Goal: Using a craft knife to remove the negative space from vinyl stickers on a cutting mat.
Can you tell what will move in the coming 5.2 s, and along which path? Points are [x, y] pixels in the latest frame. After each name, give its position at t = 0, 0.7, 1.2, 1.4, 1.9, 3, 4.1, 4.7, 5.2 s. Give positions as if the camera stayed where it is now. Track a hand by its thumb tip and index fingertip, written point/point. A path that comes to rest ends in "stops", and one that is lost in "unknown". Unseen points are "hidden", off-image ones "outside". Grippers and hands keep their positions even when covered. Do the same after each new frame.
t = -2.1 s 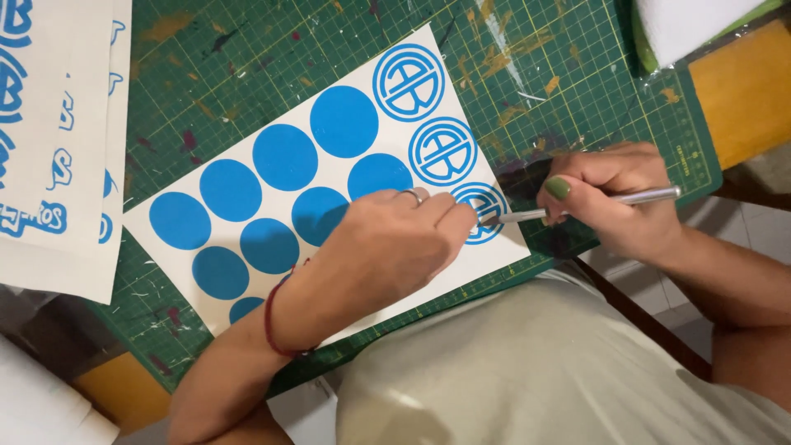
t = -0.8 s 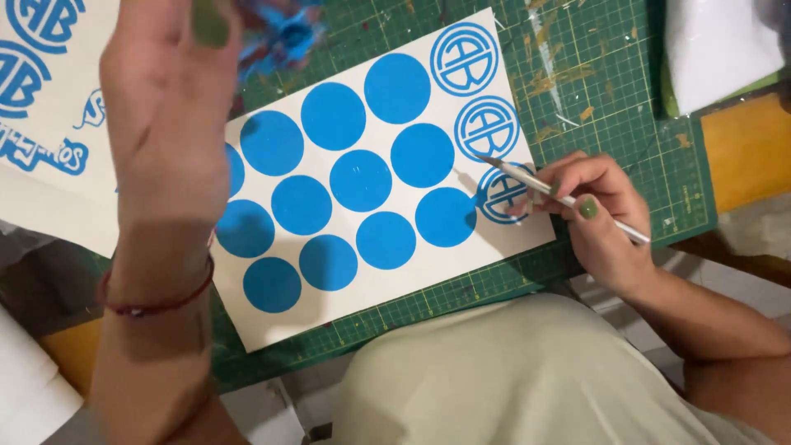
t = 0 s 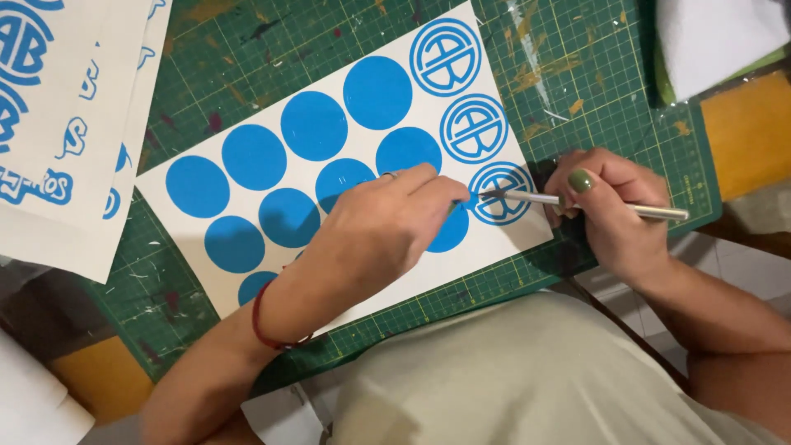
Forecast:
silver craft knife: [583, 204] [592, 202] [589, 204] [588, 204] [585, 205] [580, 212] [558, 235] [551, 243] [552, 243]
crumpled wad of blue vinyl scraps: [386, 165] [452, 202] [468, 190] [469, 193] [472, 200] [461, 198] [461, 201] [466, 200] hidden
left hand: [449, 203]/[458, 196] [466, 215]/[451, 197] [472, 194]/[464, 177] [475, 192]/[474, 184] [465, 190]/[467, 195] [462, 203]/[467, 194] [462, 201]/[470, 195] [467, 198]/[468, 194] [471, 197]/[461, 203]
right hand: [576, 175]/[568, 206] [582, 173]/[572, 203] [574, 177]/[568, 207] [573, 178]/[569, 208] [570, 177]/[565, 208] [565, 182]/[553, 214] [536, 245]/[538, 226] [545, 254]/[526, 235] [541, 256]/[525, 232]

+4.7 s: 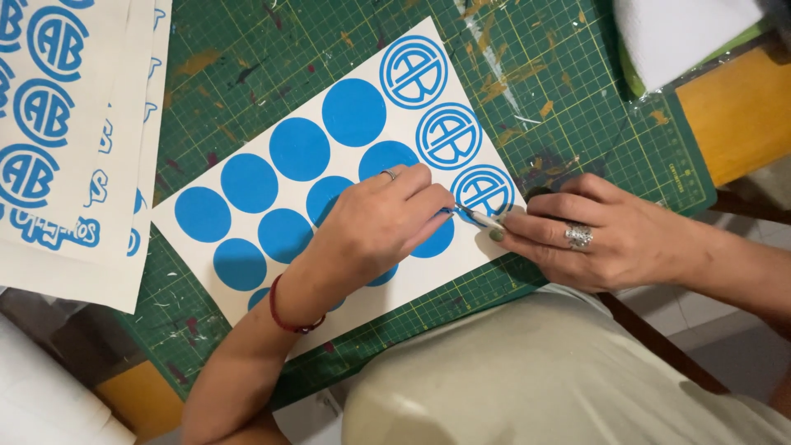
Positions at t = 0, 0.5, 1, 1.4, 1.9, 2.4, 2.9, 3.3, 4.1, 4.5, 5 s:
silver craft knife: [531, 245] [533, 245] [533, 244] [533, 245] [533, 244] [547, 243] [553, 251] [543, 255] [542, 256] [556, 208] [553, 187]
crumpled wad of blue vinyl scraps: [445, 210] hidden hidden hidden hidden [423, 228] [407, 186] [413, 186] stops
left hand: [446, 208]/[446, 204] [448, 206]/[437, 214] [452, 210]/[440, 214] [454, 211]/[439, 216] [451, 211]/[433, 223] [436, 217]/[430, 214] [432, 175]/[411, 163] stops
right hand: [528, 255]/[505, 239] [525, 258]/[504, 236] [526, 257]/[508, 238] [525, 256]/[505, 236] [526, 258]/[504, 238] [541, 261]/[518, 242] [570, 314]/[536, 251] [551, 271]/[531, 256] [554, 270]/[533, 258] [583, 225]/[548, 206] [563, 192]/[527, 179]

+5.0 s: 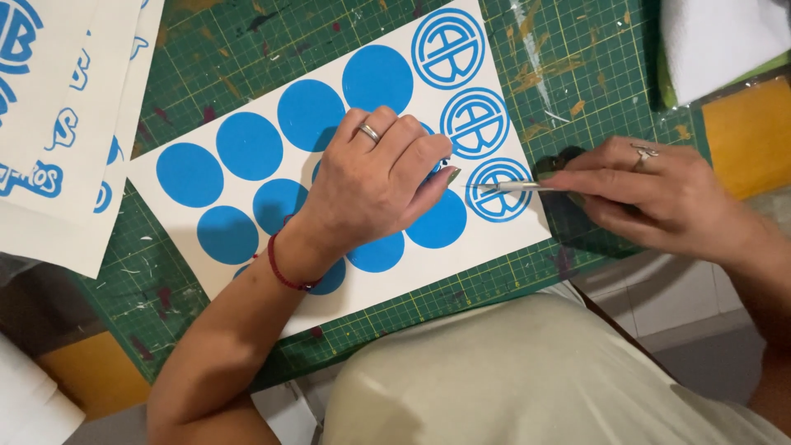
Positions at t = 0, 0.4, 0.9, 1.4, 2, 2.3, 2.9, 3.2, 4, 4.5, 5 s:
silver craft knife: [575, 188] [570, 186] [572, 191] [579, 200] [596, 195] [610, 178] [502, 30] outside outside outside [508, 76]
crumpled wad of blue vinyl scraps: [439, 166] [439, 166] [439, 166] [440, 167] [438, 167] [395, 139] [291, 78] [269, 89] [305, 67] [331, 84] [355, 115]
left hand: [455, 158]/[440, 146] [457, 160]/[441, 145] [457, 158]/[441, 146] [458, 158]/[443, 146] [456, 159]/[440, 147] [412, 130]/[409, 119] [228, 54]/[319, 46] [213, 53]/[292, 69] [294, 54]/[328, 27] [324, 71]/[352, 56] [362, 102]/[407, 48]
right hand: [582, 195]/[550, 177] [574, 189]/[543, 181] [575, 196]/[550, 187] [596, 202]/[566, 196] [612, 199]/[581, 190] [641, 187]/[608, 183] [484, 49]/[483, 42] outside outside outside [430, 38]/[437, 37]

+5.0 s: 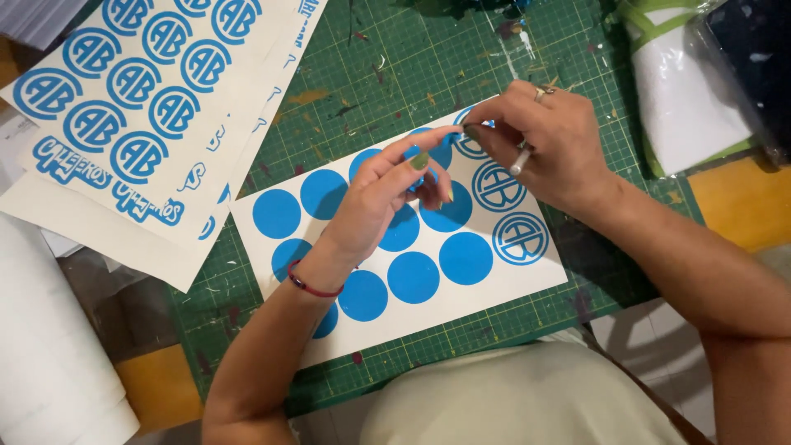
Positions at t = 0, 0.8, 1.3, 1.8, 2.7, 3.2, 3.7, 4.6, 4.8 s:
silver craft knife: [526, 148] [527, 171] [500, 182] [527, 197] outside hidden hidden [542, 116] [536, 120]
white sheet with blue vinyl circles: [394, 227] [394, 227] [394, 227] [394, 227] [394, 227] [394, 227] [394, 227] [408, 256] [412, 257]
crumpled wad of blue vinyl scraps: [415, 171] [416, 178] [418, 188] [442, 180] hidden hidden hidden hidden hidden
left hand: [422, 161]/[454, 129] [416, 156]/[451, 133] [411, 157]/[454, 130] [449, 194]/[457, 118] [459, 189]/[447, 113] [454, 230]/[428, 131] [459, 233]/[427, 143] [469, 256]/[441, 168] [469, 248]/[445, 171]
right hand: [470, 122]/[475, 122] [481, 124]/[487, 127] [452, 143]/[473, 134] [468, 167]/[459, 155] outside/[584, 10] unknown

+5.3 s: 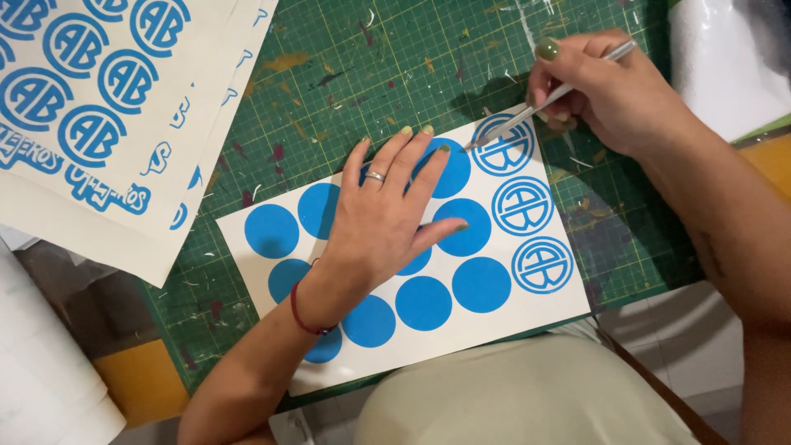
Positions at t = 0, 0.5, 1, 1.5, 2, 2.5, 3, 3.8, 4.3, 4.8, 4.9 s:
thin strip of blue vinyl: hidden hidden hidden hidden hidden hidden [460, 159] [452, 165] [433, 170] [416, 167] [412, 165]
left hand: [461, 219]/[444, 152] [434, 188]/[416, 199] [447, 193]/[449, 165] [453, 199]/[455, 164] [455, 202]/[455, 163] [455, 201]/[455, 163] [454, 201]/[456, 155] [450, 187]/[444, 169] [437, 175]/[427, 168] [401, 154]/[395, 150] [397, 153]/[394, 150]
right hand: [542, 57]/[541, 109] [533, 67]/[549, 106] [531, 68]/[549, 107] [526, 68]/[544, 107] [527, 70]/[541, 109] [526, 72]/[543, 110] stops

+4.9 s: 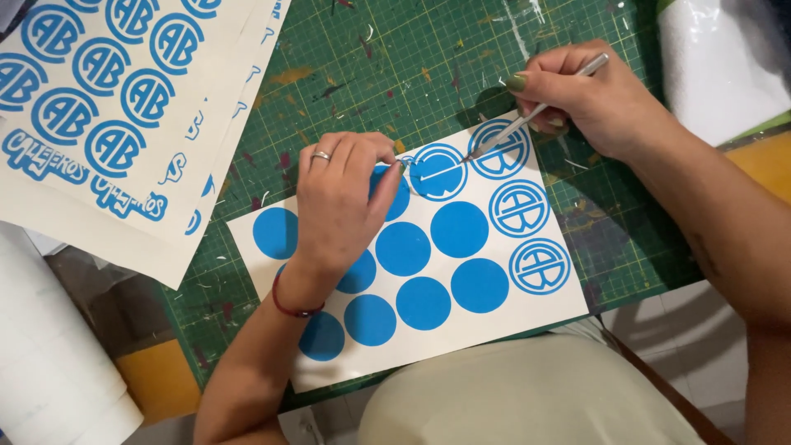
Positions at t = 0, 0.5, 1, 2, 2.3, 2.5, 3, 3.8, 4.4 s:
silver craft knife: [535, 110] [534, 110] [518, 120] [501, 150] [500, 151] [511, 139] [538, 120] [528, 123] [524, 123]
thin strip of blue vinyl: [409, 169] [411, 165] [413, 166] [411, 165] [395, 155] [386, 130] [361, 194] hidden hidden
left hand: [395, 158]/[392, 155] [389, 155]/[387, 151] [396, 159]/[395, 154] [391, 153]/[385, 156] [387, 150]/[382, 150] [377, 153]/[374, 154] [353, 143]/[351, 158] [416, 183]/[434, 160] [422, 185]/[437, 159]
right hand: [514, 84]/[531, 120] [514, 85]/[529, 121] [507, 92]/[492, 126] [460, 136]/[466, 161] [459, 136]/[465, 161] [474, 119]/[480, 148] [492, 102]/[504, 136] [488, 103]/[496, 141] [482, 105]/[492, 139]

